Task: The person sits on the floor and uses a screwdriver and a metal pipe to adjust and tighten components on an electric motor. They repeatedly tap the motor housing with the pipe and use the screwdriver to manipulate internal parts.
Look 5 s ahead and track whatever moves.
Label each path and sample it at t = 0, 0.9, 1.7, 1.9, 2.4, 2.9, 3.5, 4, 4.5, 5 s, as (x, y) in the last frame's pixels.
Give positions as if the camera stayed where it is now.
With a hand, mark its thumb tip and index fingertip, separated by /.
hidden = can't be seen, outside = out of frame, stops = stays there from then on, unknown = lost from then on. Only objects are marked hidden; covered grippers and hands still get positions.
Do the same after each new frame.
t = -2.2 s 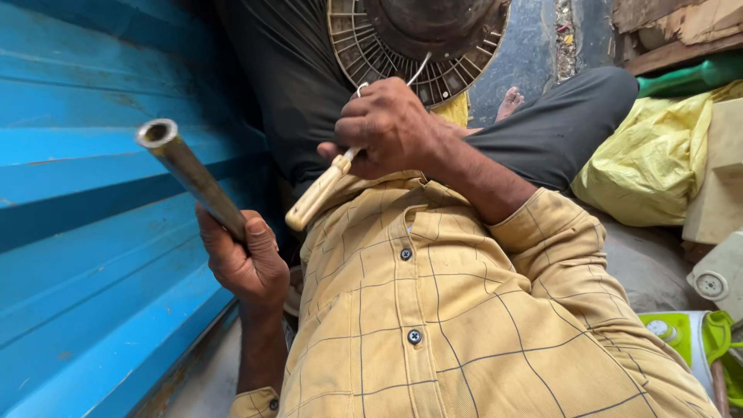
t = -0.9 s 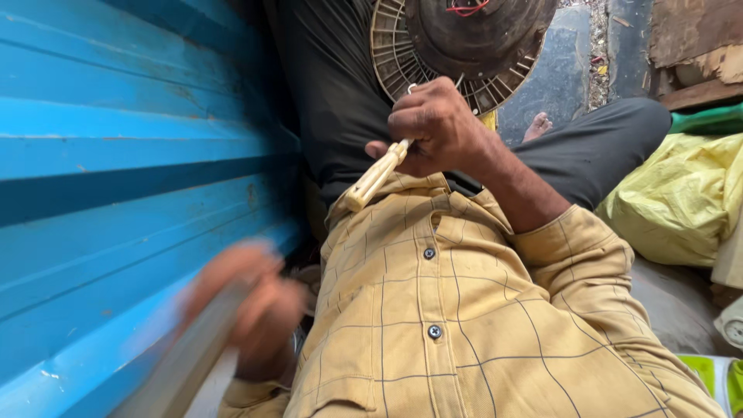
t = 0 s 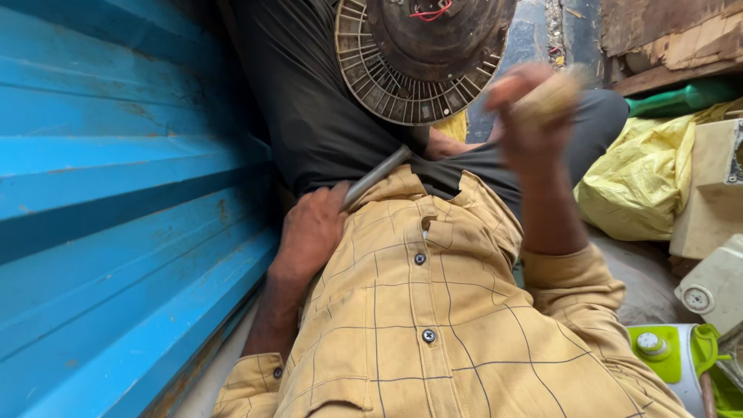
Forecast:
metal pipe: (365, 185) (350, 168) (350, 168) (350, 168) (350, 168) (350, 168) (350, 168) (350, 168) (350, 168) (349, 188)
cream-handled screwdriver: (540, 102) outside outside outside outside outside outside outside outside outside
round fan motor with vented rim: (425, 41) (425, 41) (425, 41) (424, 27) (422, 38) (418, 39) (418, 18) (418, 26) (420, 17) (420, 17)
left hand: (346, 215)/(345, 187) (436, 50)/(432, 42) (426, 65)/(432, 35) outside outside outside outside outside (346, 33)/(332, 12) (338, 209)/(328, 190)
right hand: (483, 112)/(508, 91) outside outside outside outside outside outside outside outside outside

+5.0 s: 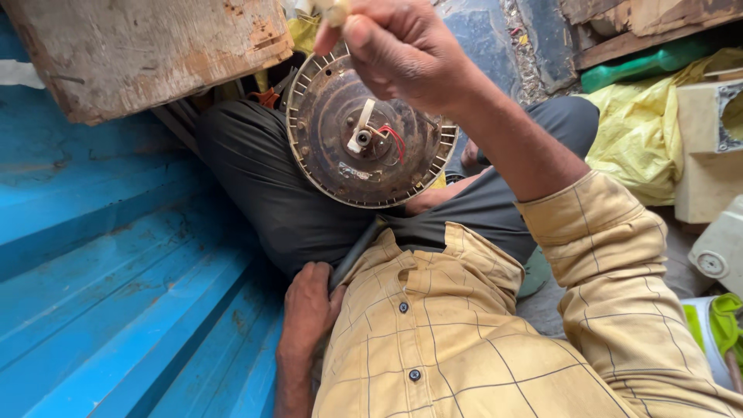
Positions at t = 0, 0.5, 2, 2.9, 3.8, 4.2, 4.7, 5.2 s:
metal pipe: (348, 260) (317, 261) (87, 127) (148, 148) (168, 147) (172, 148) (182, 150) (153, 128)
cream-handled screwdriver: (333, 16) (322, 15) (302, 94) (304, 78) (303, 90) (303, 90) (304, 90) (308, 82)
left hand: (344, 288)/(331, 274) (307, 302)/(305, 270) (157, 221)/(87, 185) (206, 210)/(151, 167) (218, 210)/(167, 161) (220, 210)/(172, 162) (226, 207)/(178, 164) (191, 208)/(130, 167)
right hand: (365, 34)/(334, 62) (342, 40)/(311, 60) (319, 108)/(303, 122) (326, 94)/(312, 122) (324, 99)/(314, 133) (326, 96)/(314, 131) (325, 95)/(315, 132) (327, 86)/(325, 124)

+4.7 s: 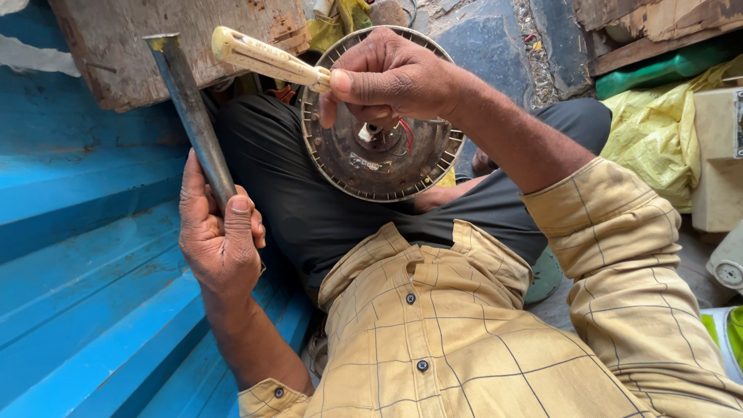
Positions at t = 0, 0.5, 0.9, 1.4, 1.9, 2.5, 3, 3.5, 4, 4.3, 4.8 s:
metal pipe: (203, 137) (174, 114) (175, 102) (150, 171) (207, 173) (233, 185) (244, 191) (243, 196) (243, 196) (217, 216) (217, 241)
cream-handled screwdriver: (322, 79) (326, 72) (331, 56) (341, 91) (317, 170) (316, 206) (322, 188) (317, 190) (323, 183) (333, 190) (343, 183)
left hand: (243, 193)/(199, 150) (210, 191)/(155, 149) (184, 166)/(134, 121) (209, 221)/(143, 177) (249, 217)/(199, 170) (271, 226)/(224, 182) (278, 232)/(242, 188) (278, 235)/(241, 191) (275, 237)/(238, 193) (275, 261)/(218, 217) (268, 285)/(195, 267)
right hand: (342, 82)/(330, 122) (344, 75)/(340, 115) (347, 64)/(346, 106) (357, 104)/(333, 107) (321, 185)/(305, 139) (308, 212)/(322, 177) (301, 202)/(319, 155) (300, 214)/(323, 167) (302, 205)/(329, 162) (317, 211)/(335, 167) (328, 204)/(340, 163)

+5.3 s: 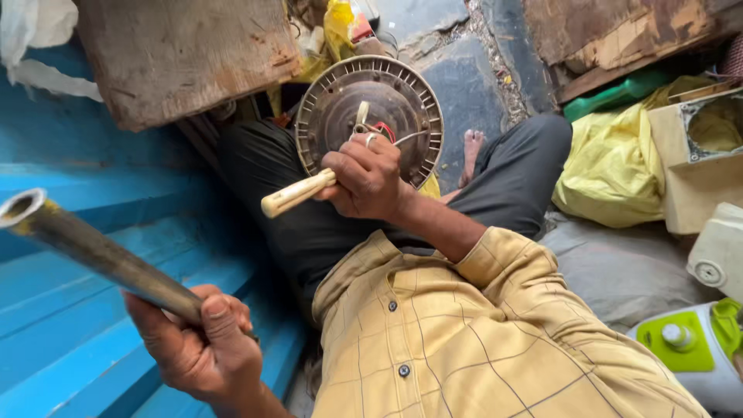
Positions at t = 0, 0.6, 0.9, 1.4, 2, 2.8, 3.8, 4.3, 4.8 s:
metal pipe: (128, 269) (205, 239) (240, 245) (163, 290) (200, 265) (271, 255) (342, 256) stops
cream-handled screwdriver: (326, 178) (329, 183) (334, 184) (330, 186) (331, 202) (334, 185) (437, 17) (463, 2) (463, 12)
left hand: (231, 293)/(156, 277) (266, 278)/(199, 252) (283, 282)/(220, 263) (239, 298)/(168, 297) (259, 286)/(194, 279) (292, 288)/(242, 274) (422, 116)/(429, 99) (432, 117)/(427, 110) (425, 114)/(421, 114)
right hand: (310, 184)/(326, 157) (317, 198)/(330, 167) (322, 199)/(333, 170) (312, 197)/(328, 166) (319, 223)/(333, 186) (321, 207)/(337, 173) (449, 27)/(416, 3) (423, 8)/outside (422, 20)/outside

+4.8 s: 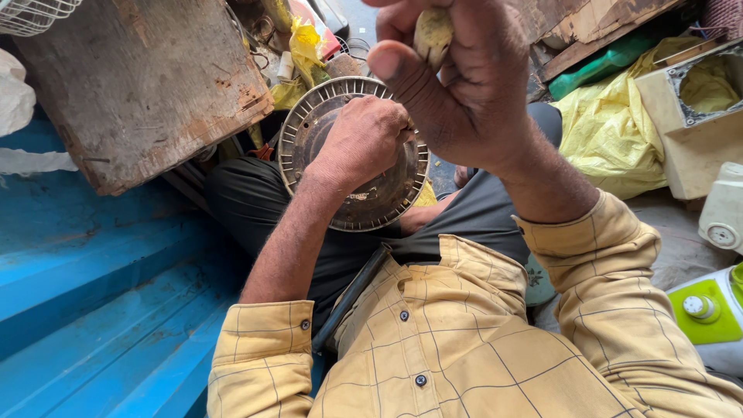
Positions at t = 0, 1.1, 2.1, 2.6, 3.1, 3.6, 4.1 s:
cream-handled screwdriver: (431, 49) (338, 57) (360, 83) hidden hidden hidden hidden
left hand: (409, 132)/(406, 132) (302, 112)/(300, 99) (305, 113)/(302, 98) (341, 122)/(329, 87) (413, 126)/(413, 115) (418, 128)/(409, 114) (422, 131)/(414, 116)
right hand: (389, 64)/(405, 31) (383, 49)/(425, 112) (365, 51)/(385, 87) (378, 61)/(386, 112) (394, 56)/(389, 130) (352, 72)/(356, 88) (353, 102)/(341, 121)

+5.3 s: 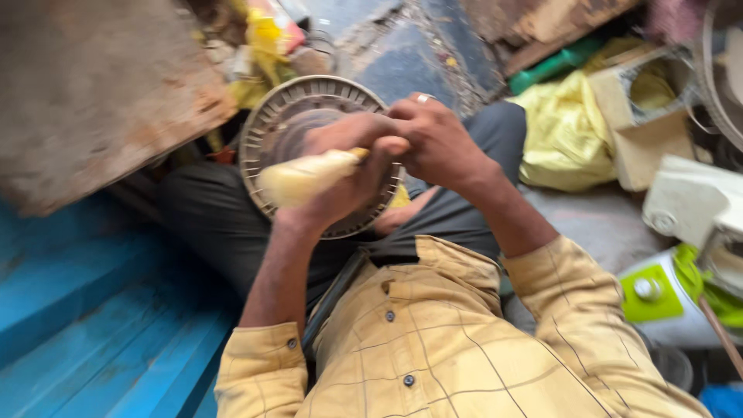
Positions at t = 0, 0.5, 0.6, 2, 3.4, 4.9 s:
cream-handled screwdriver: (342, 163) (285, 166) (282, 167) (313, 140) (265, 129) (532, 115)
left hand: (403, 139)/(393, 129) (374, 137)/(373, 115) (372, 138)/(372, 115) (343, 127)/(342, 106) (264, 151)/(263, 142) (285, 166)/(261, 143)

